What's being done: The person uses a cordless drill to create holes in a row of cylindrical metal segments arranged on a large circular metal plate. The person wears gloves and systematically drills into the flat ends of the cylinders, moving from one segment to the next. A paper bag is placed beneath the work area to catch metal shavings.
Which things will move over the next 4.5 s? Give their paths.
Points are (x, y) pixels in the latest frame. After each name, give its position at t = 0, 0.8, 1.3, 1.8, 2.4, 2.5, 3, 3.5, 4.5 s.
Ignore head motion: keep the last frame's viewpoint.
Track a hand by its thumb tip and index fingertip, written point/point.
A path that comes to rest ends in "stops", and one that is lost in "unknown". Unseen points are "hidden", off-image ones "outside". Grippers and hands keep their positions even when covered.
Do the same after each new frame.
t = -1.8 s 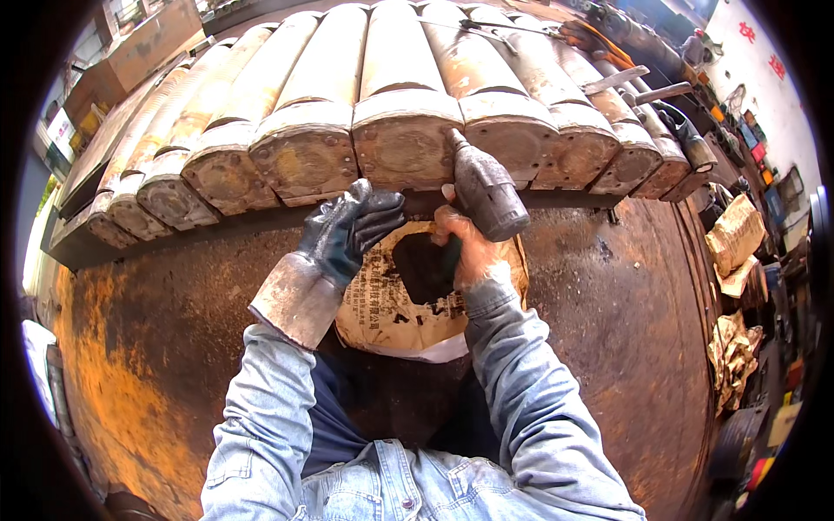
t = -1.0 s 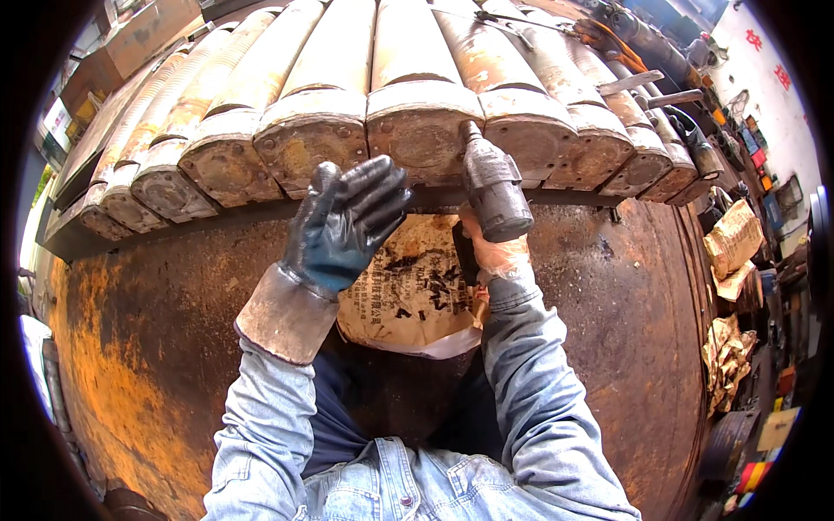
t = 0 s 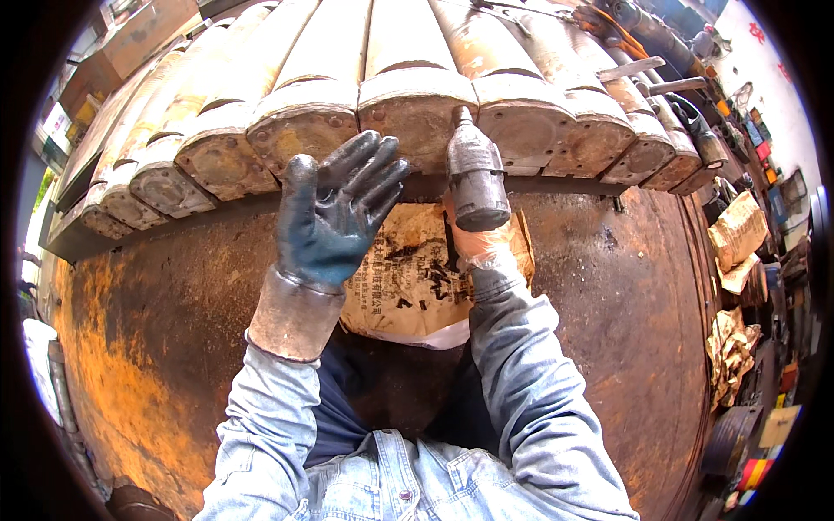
dark grey cordless drill: (476, 176) (481, 169) (480, 167) (478, 170) (474, 177) (486, 173) (506, 177) (507, 183) (527, 254)
left hand: (293, 155)/(372, 138) (333, 157)/(385, 156) (329, 159)/(383, 159) (325, 159)/(379, 160) (320, 160)/(375, 161) (319, 158)/(373, 160) (351, 151)/(398, 159) (384, 148)/(424, 162) (468, 176)/(479, 187)
right hand: (462, 121)/(453, 128) (448, 174)/(459, 160) (448, 184)/(454, 183) (456, 139)/(457, 135) (470, 190)/(481, 173) (471, 183)/(482, 165) (468, 204)/(472, 191) (472, 211)/(475, 192) (501, 293)/(494, 288)

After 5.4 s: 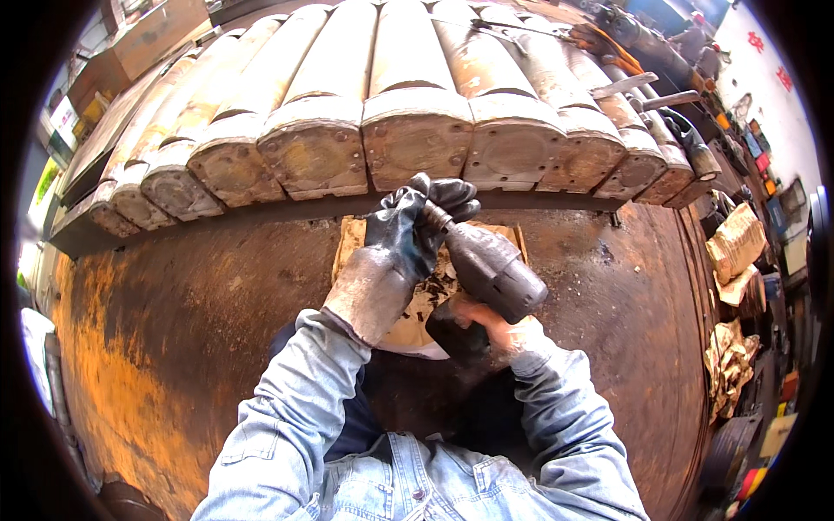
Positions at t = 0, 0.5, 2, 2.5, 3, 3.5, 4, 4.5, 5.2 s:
dark grey cordless drill: (490, 271) (477, 268) (469, 223) (470, 222) (467, 221) (468, 218) (473, 219) (483, 219) (506, 260)
left hand: (413, 181)/(443, 188) (414, 183)/(445, 193) (392, 219)/(388, 217) (394, 218)/(394, 210) (388, 216)/(391, 211) (391, 212)/(391, 211) (399, 211)/(399, 209) (415, 188)/(415, 195) (454, 182)/(487, 195)
right hand: (463, 310)/(456, 304) (456, 305)/(454, 300) (483, 217)/(477, 212) (425, 257)/(432, 243) (481, 214)/(467, 205) (455, 212)/(460, 202) (467, 231)/(479, 218) (468, 238)/(479, 223) (475, 294)/(470, 283)

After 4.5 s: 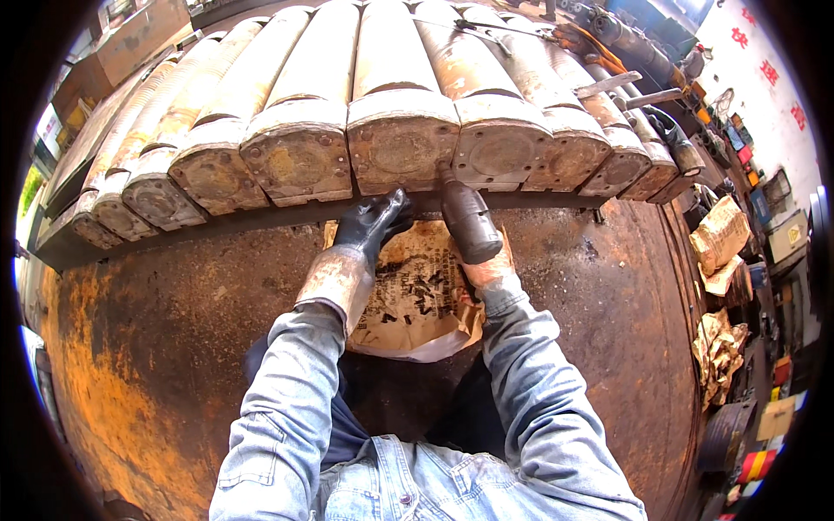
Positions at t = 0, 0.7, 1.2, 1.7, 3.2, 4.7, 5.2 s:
dark grey cordless drill: (469, 221) (495, 262) (476, 263) (459, 248) (417, 233) (414, 235) (427, 237)
left hand: (401, 192)/(401, 199) (441, 186)/(474, 198) (412, 222)/(433, 218) (395, 217)/(393, 216) (364, 218)/(363, 218) (355, 215)/(355, 217) (377, 196)/(385, 204)
right hand: (454, 241)/(465, 225) (466, 297)/(459, 287) (453, 296)/(452, 285) (436, 279)/(434, 279) (409, 241)/(413, 230) (419, 259)/(426, 235) (422, 249)/(415, 243)

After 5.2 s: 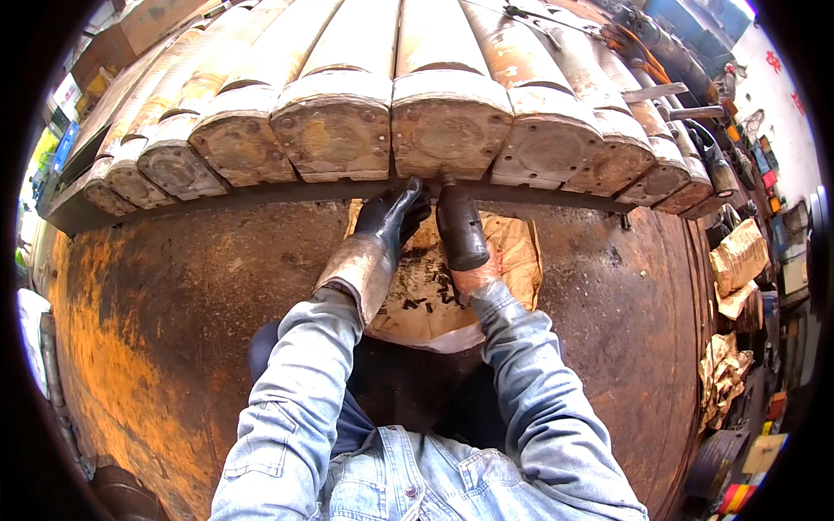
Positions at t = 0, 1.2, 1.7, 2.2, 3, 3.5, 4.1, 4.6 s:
dark grey cordless drill: (461, 227) (498, 247) (489, 235) (444, 208) (409, 215) (424, 213) (414, 212) (413, 208)
left hand: (418, 179)/(423, 188) (436, 204)/(458, 211) (426, 215)/(420, 209) (384, 211)/(381, 205) (345, 196)/(346, 192) (348, 192)/(350, 188) (343, 192)/(349, 188) (348, 193)/(354, 196)
right hand: (456, 238)/(449, 231) (476, 278)/(473, 281) (453, 266)/(457, 269) (412, 236)/(414, 229) (407, 226)/(420, 200) (412, 217)/(408, 211) (429, 207)/(418, 206) (419, 210)/(419, 208)

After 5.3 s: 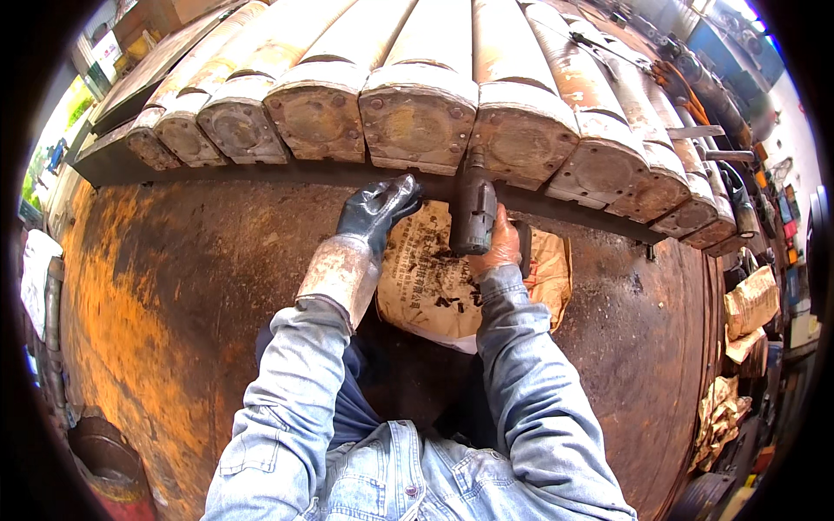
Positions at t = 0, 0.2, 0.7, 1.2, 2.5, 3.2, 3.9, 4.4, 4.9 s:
dark grey cordless drill: (473, 210) (469, 210) (472, 209) (471, 211) (470, 210) (472, 210) (476, 214) (499, 234) (479, 226)
left hand: (407, 180)/(407, 184) (406, 181)/(407, 186) (412, 179)/(412, 184) (413, 181)/(413, 184) (418, 182)/(420, 186) (415, 181)/(416, 185) (417, 174)/(418, 177) (447, 162)/(453, 180) (467, 146)/(478, 168)
right hand: (467, 218)/(480, 207) (456, 222)/(473, 207) (482, 218)/(488, 212) (474, 223)/(489, 209) (455, 222)/(474, 206) (469, 235)/(489, 212) (500, 205)/(483, 199) (492, 227)/(488, 204) (484, 226)/(474, 204)

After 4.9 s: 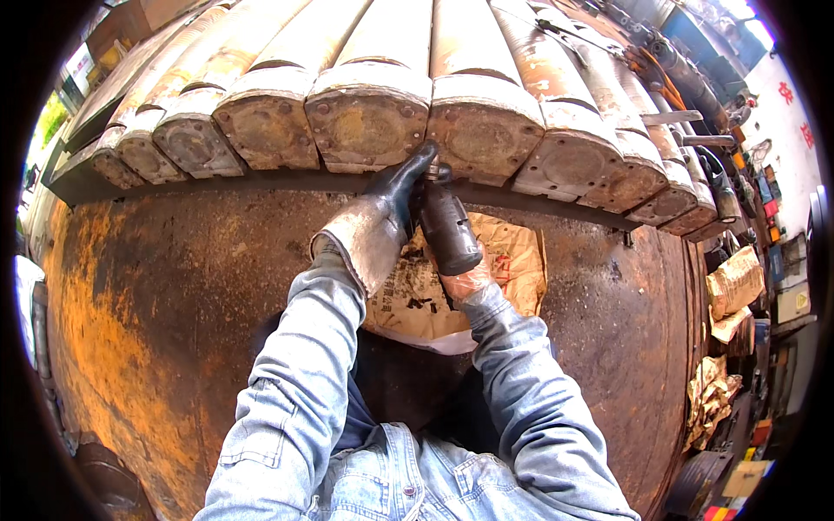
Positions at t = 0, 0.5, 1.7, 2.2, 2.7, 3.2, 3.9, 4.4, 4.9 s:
dark grey cordless drill: (447, 228) (463, 235) (516, 284) (500, 269) (504, 249) (494, 192) (470, 189) stops
left hand: (430, 145)/(444, 166) (457, 149)/(461, 162) (481, 194)/(522, 229) (451, 189)/(484, 200) (429, 198)/(433, 199) (386, 195)/(385, 195) (328, 204)/(340, 200) (326, 215)/(341, 209) (329, 206)/(346, 202)
right hand: (451, 227)/(441, 205) (478, 221)/(461, 210) (495, 314)/(497, 258) (466, 310)/(468, 306) (472, 285)/(473, 280) (455, 214)/(458, 209) (495, 181)/(478, 171) (483, 181)/(468, 167) (473, 189)/(465, 176)

